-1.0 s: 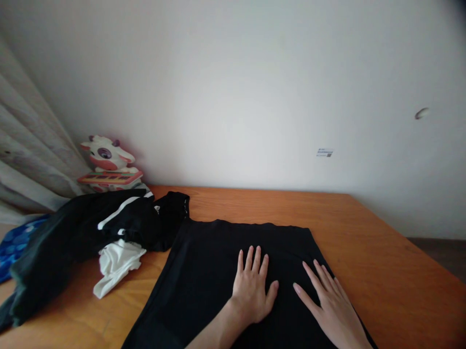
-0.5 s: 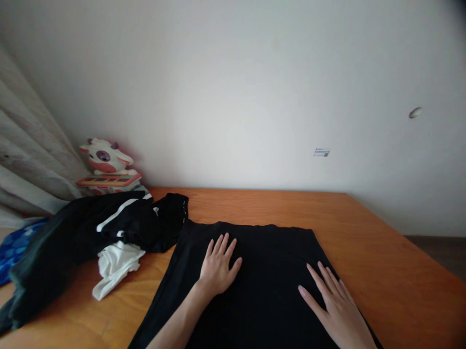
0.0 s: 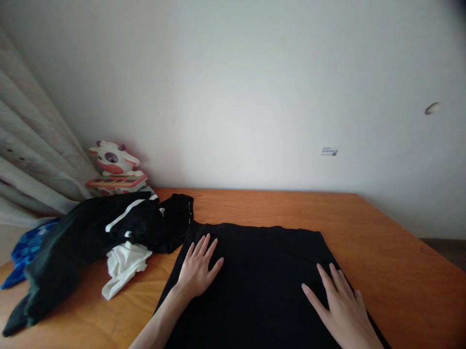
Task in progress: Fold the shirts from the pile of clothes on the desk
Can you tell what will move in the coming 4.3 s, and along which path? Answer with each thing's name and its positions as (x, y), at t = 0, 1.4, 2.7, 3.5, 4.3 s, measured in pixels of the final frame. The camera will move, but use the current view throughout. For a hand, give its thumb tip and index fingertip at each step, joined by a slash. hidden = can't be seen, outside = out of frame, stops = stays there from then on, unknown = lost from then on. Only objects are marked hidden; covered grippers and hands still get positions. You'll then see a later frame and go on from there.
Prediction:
left hand: (221, 260)/(217, 240) (187, 259)/(187, 243) (190, 272)/(189, 254) (267, 274)/(262, 251) (209, 252)/(206, 236)
right hand: (302, 287)/(313, 264) (200, 282)/(208, 256) (289, 272)/(298, 252) (292, 272)/(297, 253) (264, 267)/(271, 247)

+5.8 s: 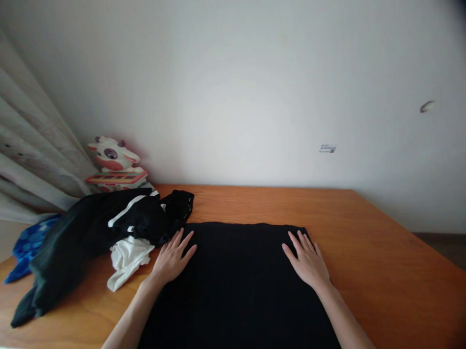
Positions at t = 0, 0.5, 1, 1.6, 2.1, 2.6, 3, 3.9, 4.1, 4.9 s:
left hand: (194, 246)/(192, 232) (275, 257)/(271, 237) (232, 234)/(229, 222) (206, 233)/(201, 221) (205, 233)/(202, 222) (200, 233)/(196, 222) (195, 234)/(191, 223) (202, 239)/(199, 226) (194, 240)/(191, 226) (196, 235)/(193, 222)

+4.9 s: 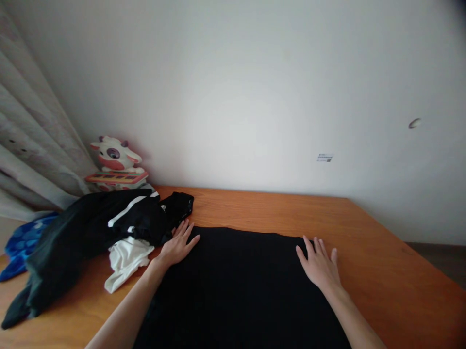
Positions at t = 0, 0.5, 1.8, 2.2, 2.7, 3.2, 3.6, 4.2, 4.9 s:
plain black folded garment: (244, 291) (244, 291) (245, 283) (242, 278) (250, 268) (291, 258) (301, 264) (321, 268) (361, 260)
left hand: (196, 238)/(192, 225) (185, 228)/(187, 224) (174, 226)/(177, 227) (173, 226)/(175, 228) (173, 226)/(174, 227) (173, 224)/(173, 226) (214, 242)/(216, 242) (249, 228)/(247, 218) (277, 222)/(275, 213)
right hand: (298, 247)/(304, 236) (227, 317)/(219, 272) (221, 261)/(220, 258) (215, 235)/(218, 229) (230, 221)/(233, 223) (296, 212)/(298, 213) (280, 252)/(278, 252) (256, 292)/(257, 267) (295, 263)/(297, 247)

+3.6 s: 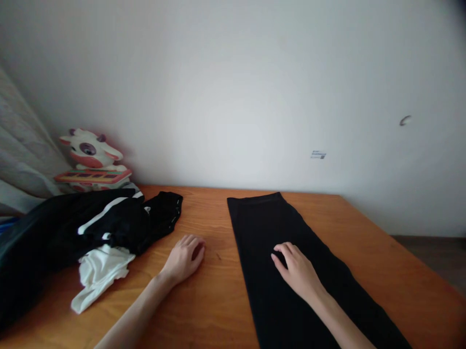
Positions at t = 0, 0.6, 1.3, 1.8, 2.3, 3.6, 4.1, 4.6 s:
plain black folded garment: (299, 276) (315, 279) (360, 270) (373, 287) (371, 284) (373, 259) (324, 234) (324, 234)
left hand: (204, 248)/(206, 246) (242, 230)/(240, 219) (271, 222)/(269, 213) (256, 250)/(260, 244) (256, 253)/(259, 253) (253, 254)/(258, 254) (253, 254)/(258, 254) (248, 240)/(250, 241)
right hand: (274, 256)/(272, 255) (249, 301)/(250, 273) (289, 267)/(291, 250) (288, 275)/(286, 259) (299, 239)/(307, 230) (315, 231)/(323, 225) (323, 233)/(325, 228) (280, 230)/(283, 225)

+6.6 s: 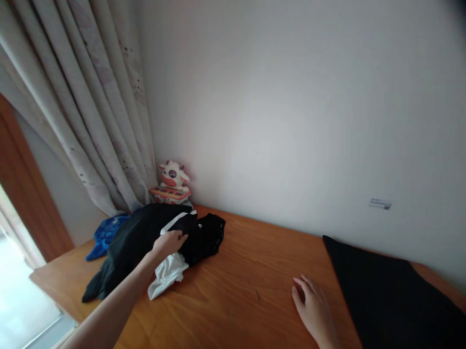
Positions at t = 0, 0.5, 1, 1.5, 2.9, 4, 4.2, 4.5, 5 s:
black shirt with white trim and red print: (191, 237) (207, 218) (234, 262) (277, 274) (269, 272) (278, 268) (277, 268) (277, 266) (271, 283)
left hand: (188, 234)/(180, 243) (234, 187)/(231, 201) (258, 281)/(262, 276) (245, 271)/(244, 252) (226, 249)/(227, 249) (259, 271)/(256, 270) (255, 260)/(253, 264) (235, 241)/(238, 237) (256, 276)/(254, 258)
right hand: (295, 288)/(294, 281) (296, 286)/(302, 273) (288, 293)/(290, 280) (344, 295)/(347, 296) (317, 286)/(314, 280) (307, 267)/(302, 265) (315, 267)/(305, 262) (325, 270)/(300, 261) (275, 288)/(283, 271)

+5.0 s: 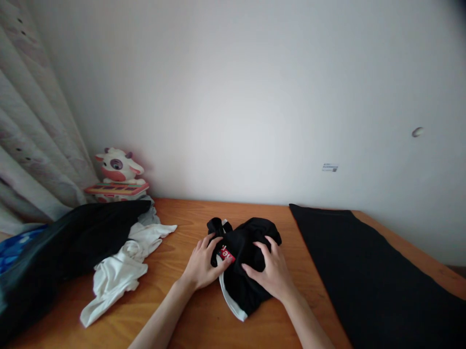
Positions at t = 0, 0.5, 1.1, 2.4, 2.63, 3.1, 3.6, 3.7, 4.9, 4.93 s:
black shirt with white trim and red print: (244, 260) (245, 256) (241, 256) (236, 251) (243, 255) (238, 256) (244, 258) (244, 258) (241, 265) (241, 265)
left hand: (227, 258)/(224, 240) (222, 258)/(226, 240) (197, 231)/(199, 230) (201, 231)/(205, 228) (227, 255)/(223, 240) (214, 238)/(213, 233) (239, 287)/(241, 257) (241, 287)/(242, 263) (229, 265)/(223, 263) (228, 263)/(221, 262)
right hand: (247, 264)/(254, 245) (264, 244)/(264, 240) (276, 238)/(276, 238) (276, 241)/(276, 233) (262, 254)/(252, 242) (245, 261)/(242, 257) (262, 245)/(263, 243) (257, 247)/(260, 244) (260, 253)/(261, 240) (260, 253)/(261, 240)

